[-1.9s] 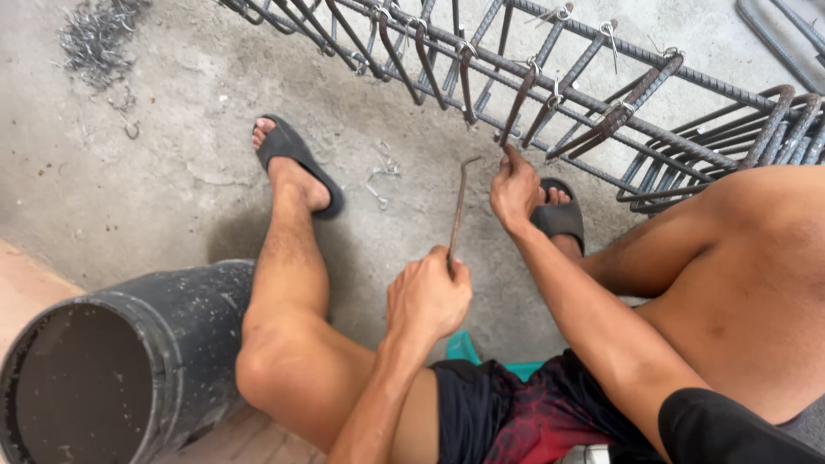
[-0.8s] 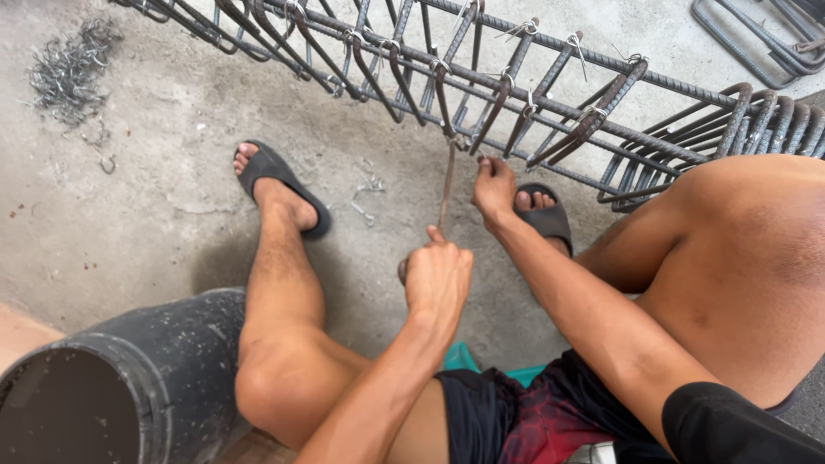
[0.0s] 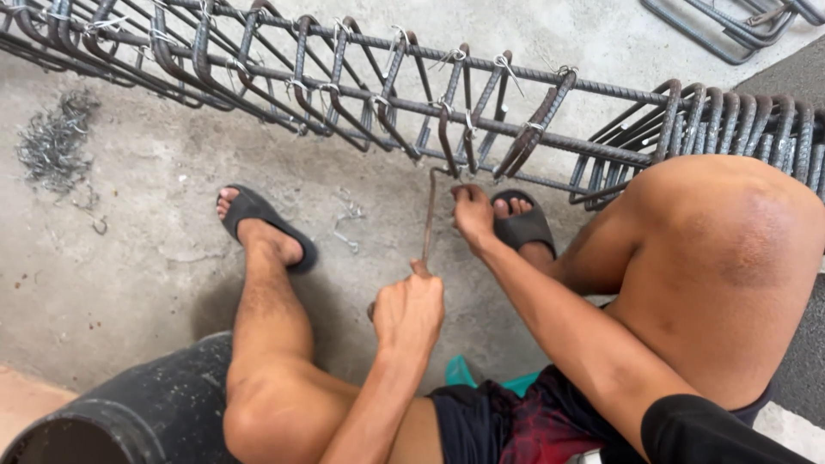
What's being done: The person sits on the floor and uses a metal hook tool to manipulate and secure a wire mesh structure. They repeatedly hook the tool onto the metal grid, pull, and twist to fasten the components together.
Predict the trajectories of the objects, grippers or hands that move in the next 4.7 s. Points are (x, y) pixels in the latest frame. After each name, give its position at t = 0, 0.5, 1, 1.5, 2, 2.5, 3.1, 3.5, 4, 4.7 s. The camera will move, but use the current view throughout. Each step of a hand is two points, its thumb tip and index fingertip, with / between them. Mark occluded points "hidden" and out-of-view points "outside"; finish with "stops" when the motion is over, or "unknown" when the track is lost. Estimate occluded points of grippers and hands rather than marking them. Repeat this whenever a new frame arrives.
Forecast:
metal rebar-tying hook with looped handle: (427, 245) (381, 295) (412, 247) (415, 239) (417, 241) (414, 239) (420, 249) (420, 248) (419, 257) (417, 242)
left hand: (418, 283)/(408, 265) (375, 317)/(374, 332) (406, 285)/(390, 277) (405, 271)/(394, 259) (404, 278)/(395, 263) (402, 278)/(392, 262) (419, 292)/(410, 281) (410, 294)/(402, 283) (409, 301)/(397, 280) (403, 283)/(398, 270)
right hand: (461, 190)/(452, 194) (460, 184)/(447, 186) (461, 179)/(449, 185) (459, 183)/(447, 187) (458, 179)/(449, 179) (461, 177)/(449, 177) (460, 183)/(447, 183) (461, 186)/(449, 187) (459, 187)/(448, 191) (455, 193)/(443, 196)

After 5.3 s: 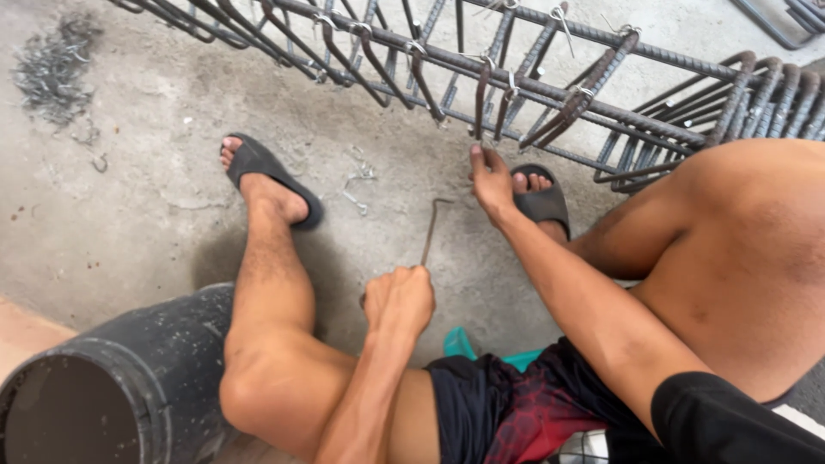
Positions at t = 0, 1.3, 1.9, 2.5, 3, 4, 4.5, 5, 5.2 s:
metal rebar-tying hook with looped handle: (424, 260) (429, 207) (439, 213) (430, 272) (444, 263) (440, 248) (442, 262) (450, 261) (483, 223)
left hand: (409, 283)/(412, 294) (414, 254)/(411, 235) (437, 252)/(426, 236) (426, 302)/(422, 312) (443, 301)/(435, 298) (439, 301)/(429, 298) (443, 319)/(437, 314) (453, 315)/(444, 309) (485, 257)/(477, 253)
right hand: (474, 147)/(477, 151) (481, 147)/(470, 152) (479, 147)/(467, 152) (473, 158)/(458, 163) (474, 164)/(458, 168) stops

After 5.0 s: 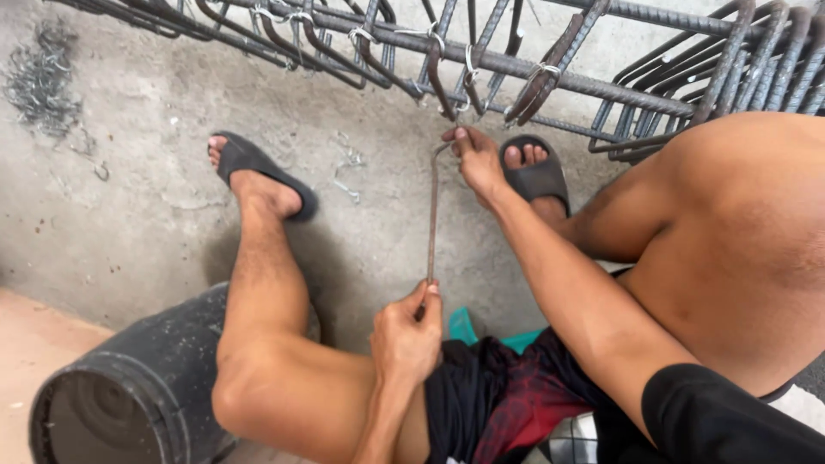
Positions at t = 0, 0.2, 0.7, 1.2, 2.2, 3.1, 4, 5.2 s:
metal rebar-tying hook with looped handle: (432, 238) (461, 197) (432, 221) (426, 233) (416, 224) (400, 195) (413, 192) (406, 201)
left hand: (435, 294)/(431, 287) (463, 232)/(460, 228) (438, 267)/(432, 265) (431, 284)/(427, 278) (417, 258)/(427, 255) (398, 233)/(398, 231) (413, 234)/(397, 213) (387, 243)/(388, 254)
right hand: (462, 132)/(447, 140) (462, 131)/(448, 140) (458, 129)/(442, 140) (458, 126)/(443, 136) (465, 111)/(450, 120) (469, 107)/(460, 104) (466, 113)/(456, 111) (468, 122)/(452, 121)

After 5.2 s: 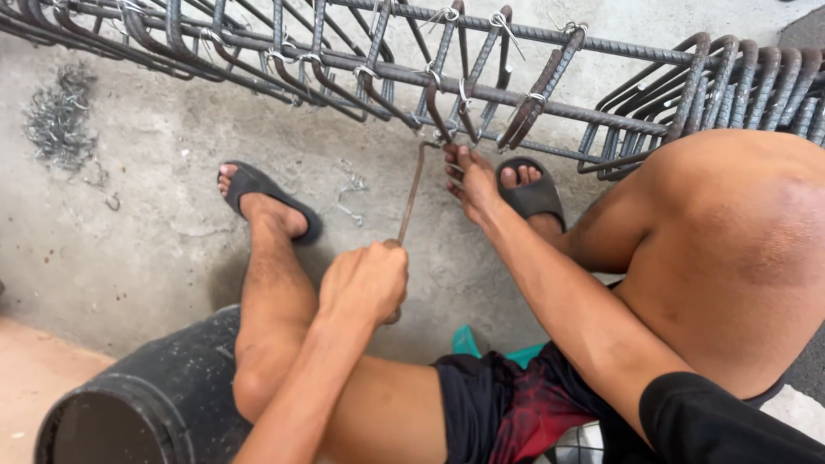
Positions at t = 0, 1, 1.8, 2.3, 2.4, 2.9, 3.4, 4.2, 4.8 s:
metal rebar-tying hook with looped handle: (405, 226) (419, 234) (413, 236) (425, 236) (423, 238) (418, 237) (416, 231) (416, 232) (425, 241)
left hand: (387, 266)/(388, 277) (415, 275)/(407, 268) (410, 282)/(405, 268) (424, 284)/(419, 269) (423, 284)/(418, 269) (415, 284)/(413, 268) (408, 280)/(404, 263) (412, 299)/(403, 269) (407, 303)/(387, 269)
right hand: (464, 147)/(448, 146) (466, 143)/(466, 133) (463, 151)/(461, 144) (451, 154)/(455, 145) (426, 158)/(451, 148) (427, 162)/(445, 147) (428, 157)/(446, 146) (426, 160)/(435, 154) (431, 160)/(439, 152)

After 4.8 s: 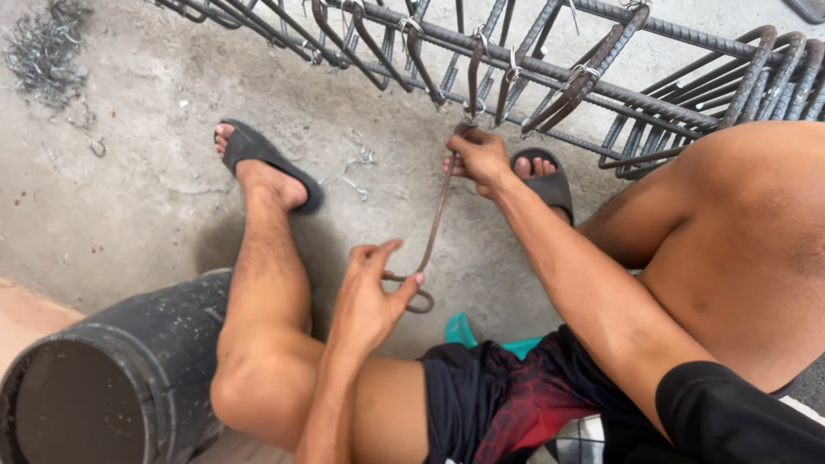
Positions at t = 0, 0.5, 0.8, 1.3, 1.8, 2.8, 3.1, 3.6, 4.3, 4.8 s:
metal rebar-tying hook with looped handle: (437, 222) (447, 217) (452, 219) (457, 221) (460, 228) (457, 220) (457, 218) (468, 220) (461, 219) (461, 216)
left hand: (419, 280)/(400, 245) (443, 287)/(431, 254) (457, 296)/(444, 260) (457, 295)/(454, 260) (458, 289)/(472, 305) (478, 294)/(467, 305) (477, 292)/(469, 303) (471, 289)/(486, 291) (434, 291)/(463, 266) (443, 292)/(456, 265)
right hand: (448, 141)/(455, 134) (450, 134)/(462, 131) (450, 134)/(463, 130) (468, 116)/(455, 124) (457, 128)/(453, 125) (471, 122)/(486, 102) (479, 114)/(484, 105) (483, 125)/(460, 131) (466, 129)/(454, 128) (474, 117)/(457, 122)

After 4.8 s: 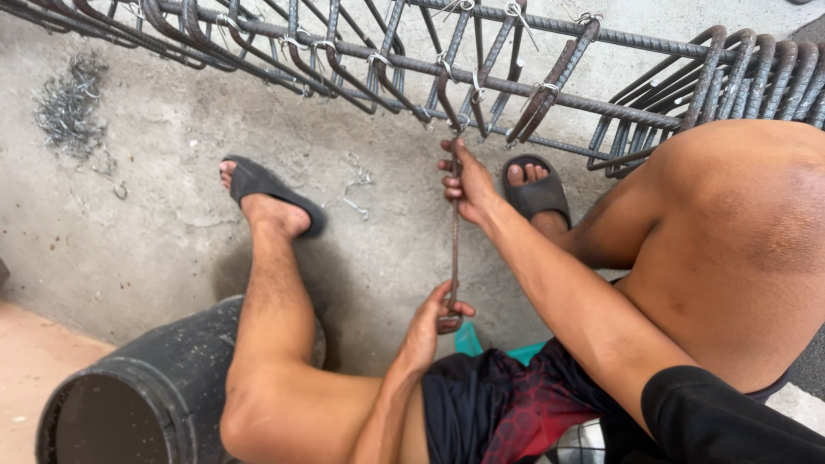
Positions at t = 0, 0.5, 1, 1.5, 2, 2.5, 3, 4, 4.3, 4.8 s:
left hand: (443, 312)/(455, 283) (454, 313)/(452, 287) (448, 311)/(459, 287) (449, 304)/(457, 294) (456, 307)/(437, 293) (449, 309)/(445, 295) (449, 309)/(443, 285) (453, 303)/(447, 288) (427, 306)/(423, 291) (446, 325)/(431, 295)
right hand: (459, 139)/(445, 144) (462, 144)/(445, 148) (453, 151)/(443, 145) (454, 149)/(444, 153) (464, 150)/(438, 152) (467, 151)/(446, 154) (466, 150)/(450, 145) (476, 143)/(449, 150) (477, 140)/(450, 146) (472, 137)/(448, 144)

